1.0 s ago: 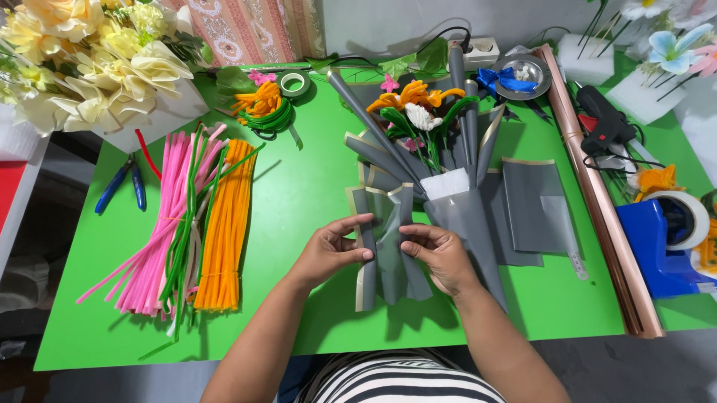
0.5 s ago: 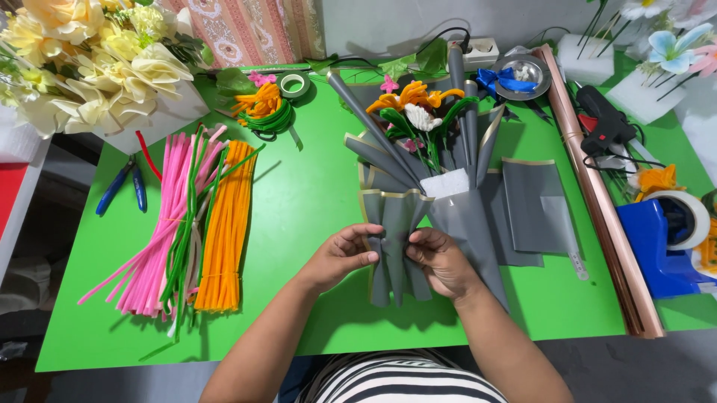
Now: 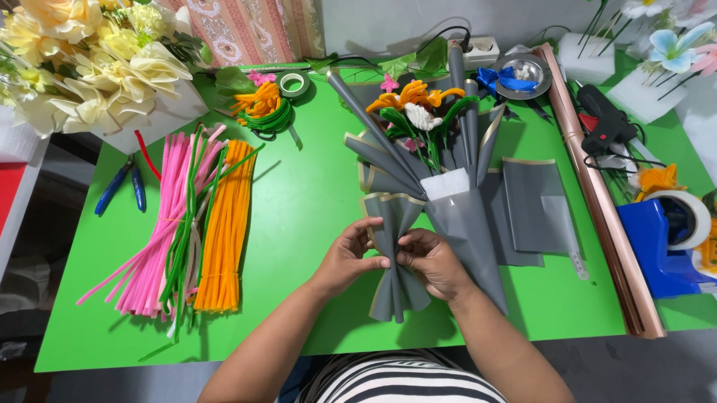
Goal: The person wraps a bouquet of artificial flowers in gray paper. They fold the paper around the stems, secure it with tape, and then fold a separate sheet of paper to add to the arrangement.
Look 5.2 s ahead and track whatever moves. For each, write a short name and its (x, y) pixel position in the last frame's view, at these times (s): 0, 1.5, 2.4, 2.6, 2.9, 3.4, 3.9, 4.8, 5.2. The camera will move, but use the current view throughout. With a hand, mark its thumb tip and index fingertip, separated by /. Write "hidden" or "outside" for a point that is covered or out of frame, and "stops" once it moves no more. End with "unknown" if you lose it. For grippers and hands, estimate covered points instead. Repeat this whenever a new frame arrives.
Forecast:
pleated gray wrapping paper sheet: (394, 254) (387, 257) (386, 257) (381, 264) (381, 267) (380, 272) (377, 266) (464, 227) (449, 199)
left hand: (392, 266)/(383, 221) (390, 266)/(386, 242) (386, 267)/(371, 245) (387, 274)/(374, 249) (381, 278)/(375, 252) (387, 278)/(377, 264) (376, 266)/(374, 254) (422, 206)/(424, 192) (437, 203)/(431, 194)
right hand: (393, 256)/(399, 240) (393, 260)/(396, 245) (392, 258)/(403, 223) (394, 259)/(399, 223) (391, 258)/(386, 252) (379, 268)/(384, 255) (383, 258)/(384, 253) (478, 209)/(472, 212) (451, 179)/(453, 190)

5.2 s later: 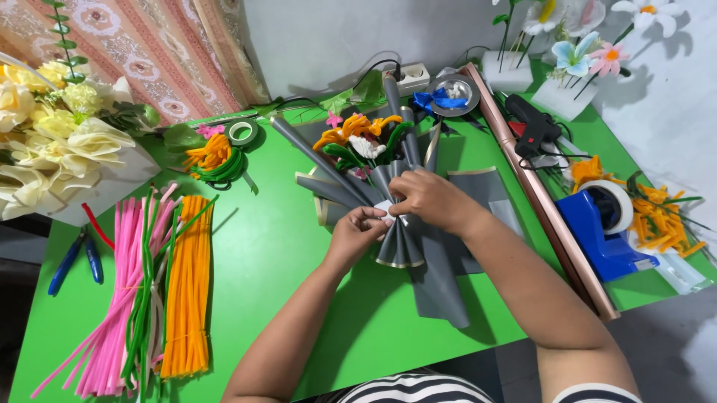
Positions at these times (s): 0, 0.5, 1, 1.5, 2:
pleated gray wrapping paper sheet: (399, 219) (397, 215) (393, 201) (387, 200) (395, 203)
left hand: (390, 224)/(384, 216) (386, 220)/(382, 215) (364, 198)/(359, 186) (387, 215)/(378, 196) (367, 223)/(358, 182)
right hand: (395, 201)/(399, 211) (394, 200)/(395, 208) (407, 201)/(403, 196) (404, 196)/(396, 191) (403, 210)/(405, 205)

